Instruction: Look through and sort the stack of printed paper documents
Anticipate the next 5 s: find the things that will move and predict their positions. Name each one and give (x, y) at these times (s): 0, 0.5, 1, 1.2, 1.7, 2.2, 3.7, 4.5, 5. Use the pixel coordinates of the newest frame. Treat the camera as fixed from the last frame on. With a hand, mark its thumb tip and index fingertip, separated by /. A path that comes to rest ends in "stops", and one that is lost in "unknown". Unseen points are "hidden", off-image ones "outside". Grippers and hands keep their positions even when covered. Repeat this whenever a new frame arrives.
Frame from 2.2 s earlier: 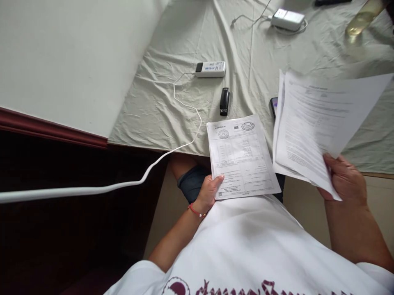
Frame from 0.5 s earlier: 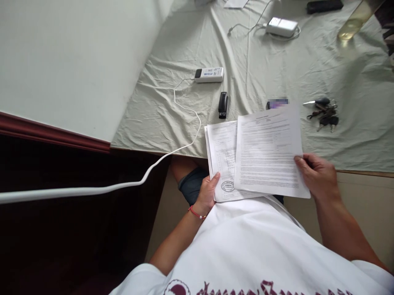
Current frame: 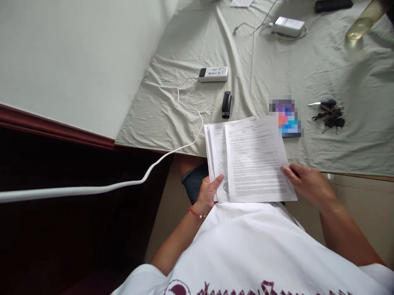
stack of printed paper documents: (250, 161) (245, 159) (243, 157) (242, 156) (241, 156) (241, 156) (240, 157) (242, 160) (243, 160)
left hand: (226, 175)/(224, 172) (227, 176)/(228, 173) (228, 175)/(229, 172) (228, 175)/(229, 173) (227, 176)/(229, 173) (228, 176)/(229, 174) (227, 177)/(229, 172) (229, 180)/(228, 172) (216, 172)/(224, 170)
right hand: (281, 169)/(290, 179) (291, 145)/(290, 148) (274, 126)/(276, 117) (290, 118)/(292, 117) (300, 116)/(300, 118) (284, 122)/(283, 120) (288, 123)/(284, 121) (266, 155)/(265, 156) (270, 152)/(270, 156)

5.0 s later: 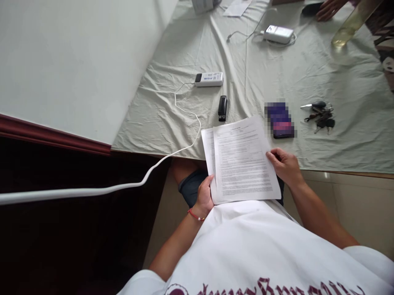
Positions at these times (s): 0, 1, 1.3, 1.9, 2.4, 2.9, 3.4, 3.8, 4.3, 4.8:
stack of printed paper documents: (241, 161) (243, 159) (241, 159) (242, 156) (242, 155) (245, 153) (247, 153) (248, 154) (243, 158) (246, 152)
right hand: (266, 153)/(266, 157) (269, 154)/(269, 157) (267, 153)/(267, 153) (266, 156)/(264, 155) (267, 155)/(266, 154) (269, 154)/(266, 151) (271, 155)/(269, 150) (272, 156)/(269, 153) (267, 157)/(266, 157) (274, 153)/(272, 148)

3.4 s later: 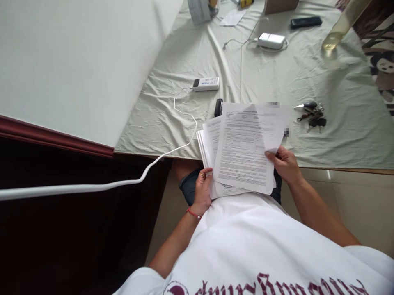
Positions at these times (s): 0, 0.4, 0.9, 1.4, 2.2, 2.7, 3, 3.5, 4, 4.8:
left hand: (214, 173)/(210, 171) (218, 175)/(214, 175) (215, 173)/(209, 177) (215, 174)/(203, 170) (213, 176)/(205, 165) (217, 174)/(215, 173) (219, 175)/(214, 175) (214, 175)/(210, 179) (214, 177)/(210, 182) (220, 176)/(215, 178)

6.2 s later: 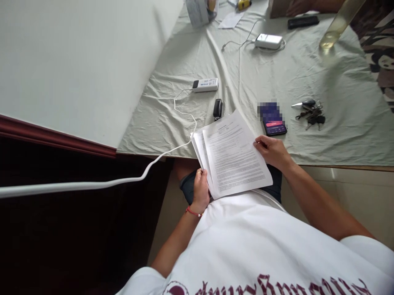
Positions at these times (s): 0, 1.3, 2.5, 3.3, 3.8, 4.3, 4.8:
stack of printed paper documents: (232, 155) (234, 63) (236, 146) (220, 139) (220, 144) (221, 146) (225, 143)
left hand: (207, 168)/(207, 170) (206, 128)/(201, 120) unknown
right hand: (254, 144)/(254, 147) (239, 111)/(242, 97) (240, 132)/(240, 136) (236, 146)/(233, 144) (237, 134)/(237, 130) (207, 117)/(206, 121) (207, 118)/(208, 122)

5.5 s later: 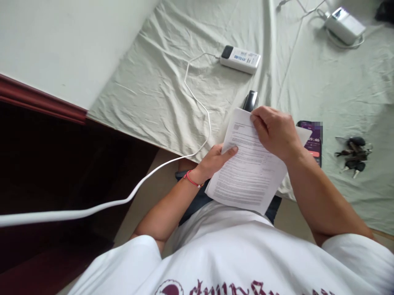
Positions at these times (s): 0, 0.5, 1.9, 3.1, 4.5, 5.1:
stack of printed paper documents: (252, 162) (253, 166) (252, 171) (256, 166) (245, 145) (248, 129)
left hand: (240, 146)/(245, 147) (230, 167)/(234, 171) (231, 176)/(235, 183) (229, 174)/(234, 178) (222, 195)/(221, 203) (206, 189)/(209, 184)
right hand: (252, 117)/(247, 122) (259, 118)/(256, 125) (256, 121)/(253, 126) (256, 124)/(242, 110) (272, 149)/(266, 147) (266, 132)/(263, 137)

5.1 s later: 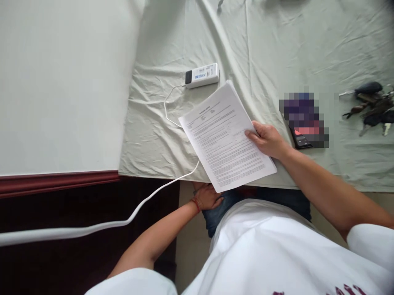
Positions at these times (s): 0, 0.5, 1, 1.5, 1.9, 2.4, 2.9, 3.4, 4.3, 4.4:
left hand: (223, 200)/(225, 193) (217, 199)/(218, 199) (215, 199)/(215, 197) (215, 199)/(216, 196) (215, 198)/(215, 196) (215, 198)/(214, 198) (215, 197)/(214, 197) stops
right hand: (244, 132)/(246, 136) (246, 129)/(252, 136) (249, 124)/(249, 127) stops

